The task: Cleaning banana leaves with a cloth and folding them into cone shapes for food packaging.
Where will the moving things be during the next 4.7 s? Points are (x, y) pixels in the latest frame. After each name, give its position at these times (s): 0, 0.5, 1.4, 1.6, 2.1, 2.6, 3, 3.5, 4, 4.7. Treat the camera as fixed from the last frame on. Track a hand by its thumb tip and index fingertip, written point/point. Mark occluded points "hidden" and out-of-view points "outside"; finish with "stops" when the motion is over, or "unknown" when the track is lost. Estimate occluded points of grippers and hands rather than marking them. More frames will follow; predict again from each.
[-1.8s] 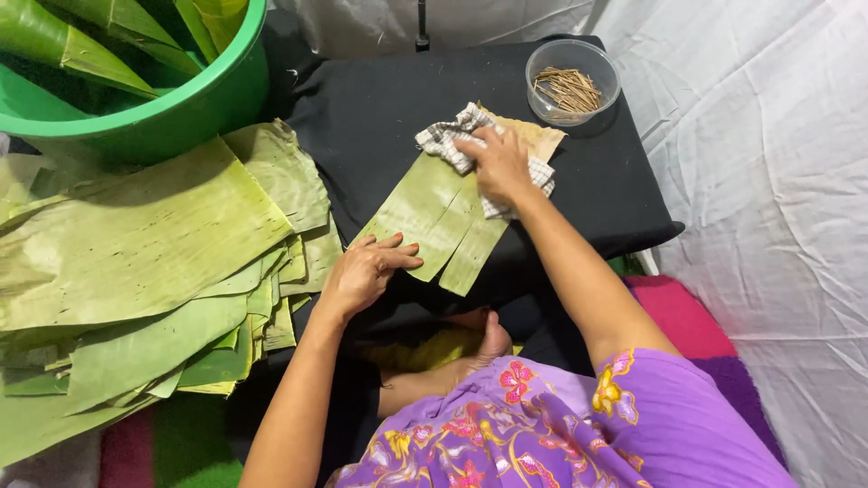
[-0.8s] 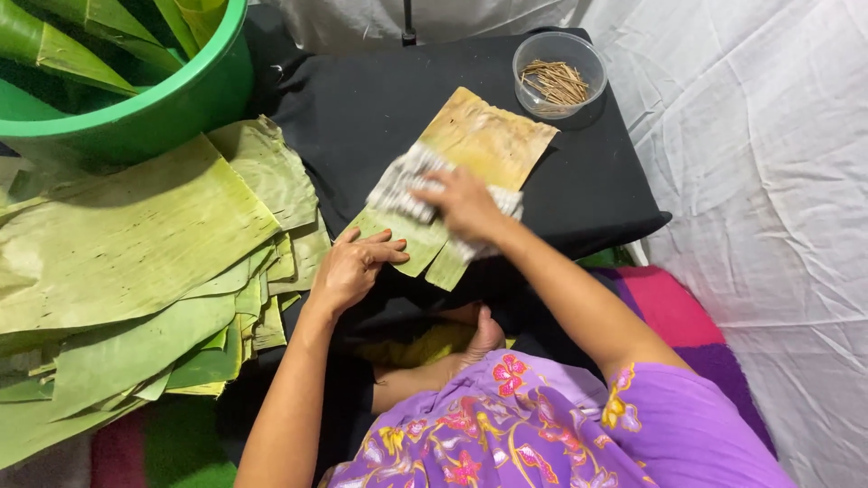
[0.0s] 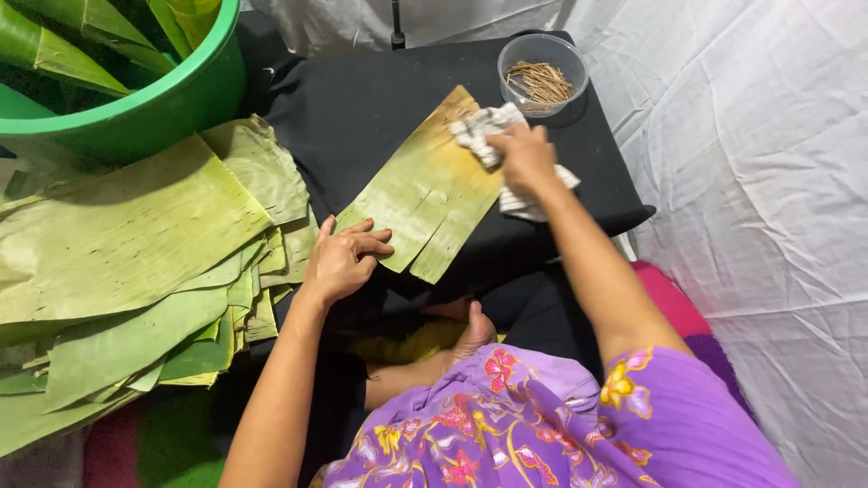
white checkered cloth: (510, 156) (591, 179) (601, 174) stops
green banana leaf with orange-brown end: (431, 187) (447, 192) (428, 203) (420, 194) (408, 192) (405, 196) (409, 203) (413, 201) (414, 202) (425, 216)
left hand: (368, 259)/(390, 255) (390, 205)/(372, 169) (381, 182)/(397, 159) (371, 177)/(383, 151) (360, 180)/(370, 153) (353, 192)/(364, 162) (351, 180)/(359, 163) (356, 175)/(355, 167) (355, 177)/(353, 162) (360, 177)/(369, 172)
right hand: (500, 158)/(485, 142) (566, 156)/(560, 138) (536, 128)/(525, 93) (519, 111)/(500, 126) (442, 160)/(439, 151) (425, 172)/(426, 155) (445, 179)/(443, 169) (459, 163)/(469, 151) (462, 166)/(445, 170) (431, 203)/(423, 178)

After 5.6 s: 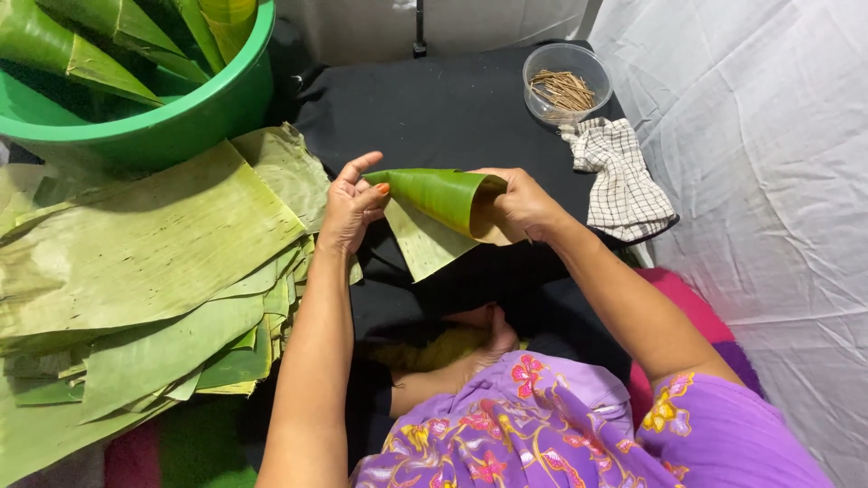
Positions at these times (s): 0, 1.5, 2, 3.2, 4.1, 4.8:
green banana leaf with orange-brown end: (441, 206) (403, 147) (399, 141) (466, 183) (464, 169) (466, 181)
left hand: (384, 189)/(373, 159) (412, 195)/(380, 151) (422, 184)/(370, 137) (470, 126)/(451, 137) (455, 183)/(446, 176) (467, 179)/(465, 168)
right hand: (477, 211)/(454, 186) (467, 123)/(469, 81) (419, 163)/(427, 152) (479, 121)/(476, 113) (465, 225)/(460, 176) (471, 235)/(467, 196)

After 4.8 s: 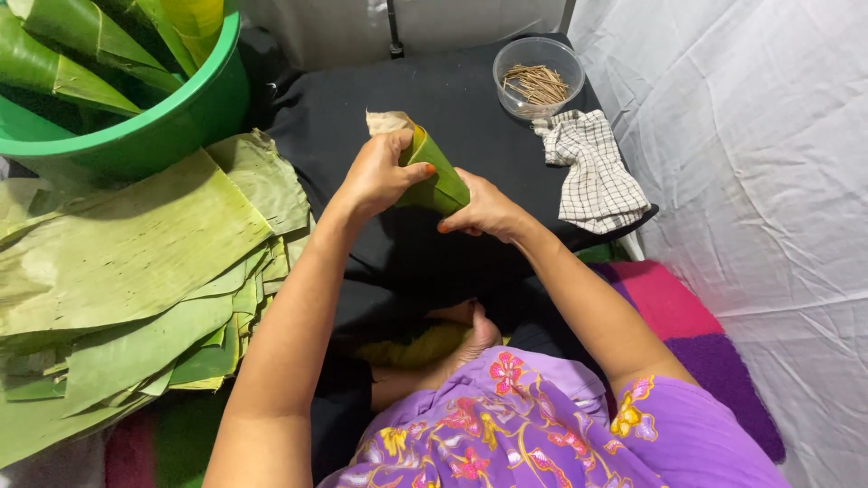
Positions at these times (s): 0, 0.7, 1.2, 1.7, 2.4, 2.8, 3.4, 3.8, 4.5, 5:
green banana leaf with orange-brown end: (431, 175) (428, 170) (433, 172) (432, 167) (433, 176) (423, 177) (430, 161) (454, 153) (479, 115) (491, 70)
left hand: (430, 173)/(429, 162) (433, 172)/(424, 162) (414, 210)/(420, 152) (363, 169)/(369, 154) (358, 167)/(373, 139) (361, 153)/(355, 102) (411, 137)/(404, 112) (464, 159)/(453, 160) (476, 108)/(477, 101) (485, 54)/(490, 52)
right hand: (440, 229)/(436, 190) (428, 215)/(441, 154) (444, 191)/(440, 166) (463, 178)/(449, 165) (471, 195)/(445, 181) (454, 208)/(440, 169) (445, 198)/(455, 157) (450, 198)/(478, 142) (510, 155)/(510, 136) (525, 114)/(525, 99)

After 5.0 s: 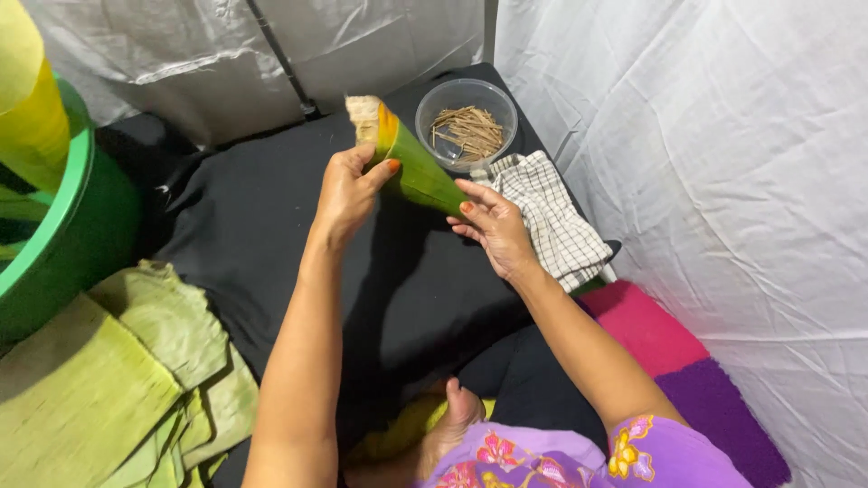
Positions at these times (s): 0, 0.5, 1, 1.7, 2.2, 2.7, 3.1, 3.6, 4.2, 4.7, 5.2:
green banana leaf with orange-brown end: (414, 167) (401, 167) (403, 173) (403, 169) (390, 158) (387, 155) (389, 167) (384, 169) (381, 170) (399, 152) (433, 166)
left hand: (401, 160)/(407, 155) (378, 162)/(381, 155) (384, 169)/(389, 159) (380, 169)/(380, 138) (382, 172)/(379, 141) (381, 176)/(380, 137) (371, 172)/(363, 141) (374, 177)/(371, 152) (362, 177)/(366, 155) (345, 139)/(308, 119) (434, 188)/(414, 154)
right hand: (462, 204)/(461, 181) (454, 211)/(446, 186) (464, 136)/(465, 134) (424, 135)/(414, 128) (396, 181)/(394, 176) (394, 183)/(396, 182) (397, 195)/(398, 194) (397, 197)/(398, 199) (395, 202)/(401, 170) (412, 211)/(426, 168) (425, 243)/(446, 197)

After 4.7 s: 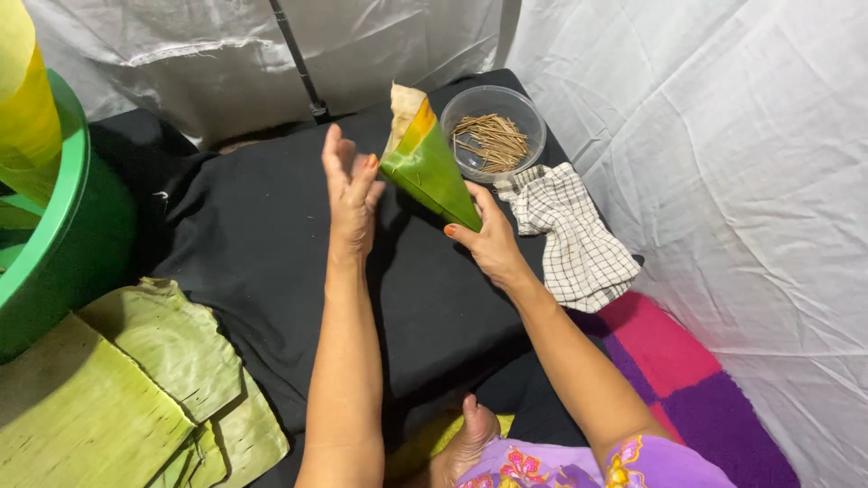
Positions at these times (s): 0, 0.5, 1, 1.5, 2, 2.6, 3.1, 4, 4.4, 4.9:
green banana leaf with orange-brown end: (427, 165) (469, 185) (516, 288) (497, 303) (509, 302) (501, 308) (492, 321) (461, 324) (433, 328) (437, 326)
left hand: (374, 152)/(330, 127) (469, 207)/(443, 168) (485, 329)/(490, 253) (450, 355)/(448, 282) (469, 352)/(439, 290) (449, 335)/(438, 288) (440, 346)/(427, 297) (447, 382)/(421, 310) (372, 347)/(388, 318) (365, 370)/(360, 324)
right hand: (440, 228)/(454, 182) (457, 266)/(477, 215) (542, 265)/(561, 264) (570, 256)/(555, 235) (547, 283)/(563, 298) (526, 297)/(540, 301) (534, 310)/(549, 258) (501, 283)/(513, 268) (553, 271)/(500, 264) (505, 293)/(503, 241)

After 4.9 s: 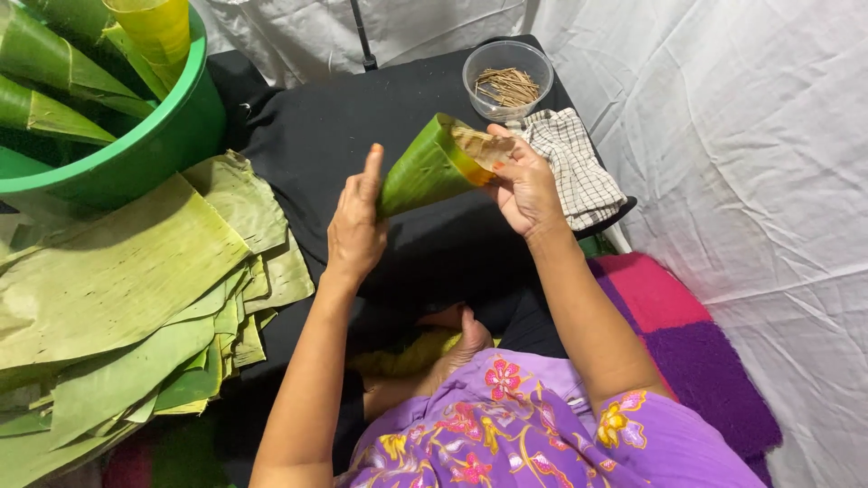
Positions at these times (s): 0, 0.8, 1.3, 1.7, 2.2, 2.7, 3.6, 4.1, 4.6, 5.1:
green banana leaf with orange-brown end: (434, 168) (403, 219) (380, 163) (236, 72) (123, 9) (145, 23) (134, 37) stops
left hand: (378, 215)/(377, 150) (402, 222)/(393, 188) (330, 219)/(325, 174) (169, 154)/(160, 118) (100, 82)/(93, 28) (124, 82)/(103, 26) (83, 96)/(57, 39) outside (5, 345)/outside (24, 380)/outside
right hand: (492, 163)/(494, 126) (447, 194)/(419, 157) (440, 133)/(427, 104) (322, 61)/(306, 34) outside outside (181, 10)/outside (151, 128)/(145, 112) (130, 270)/(117, 253) (144, 271)/(122, 242)

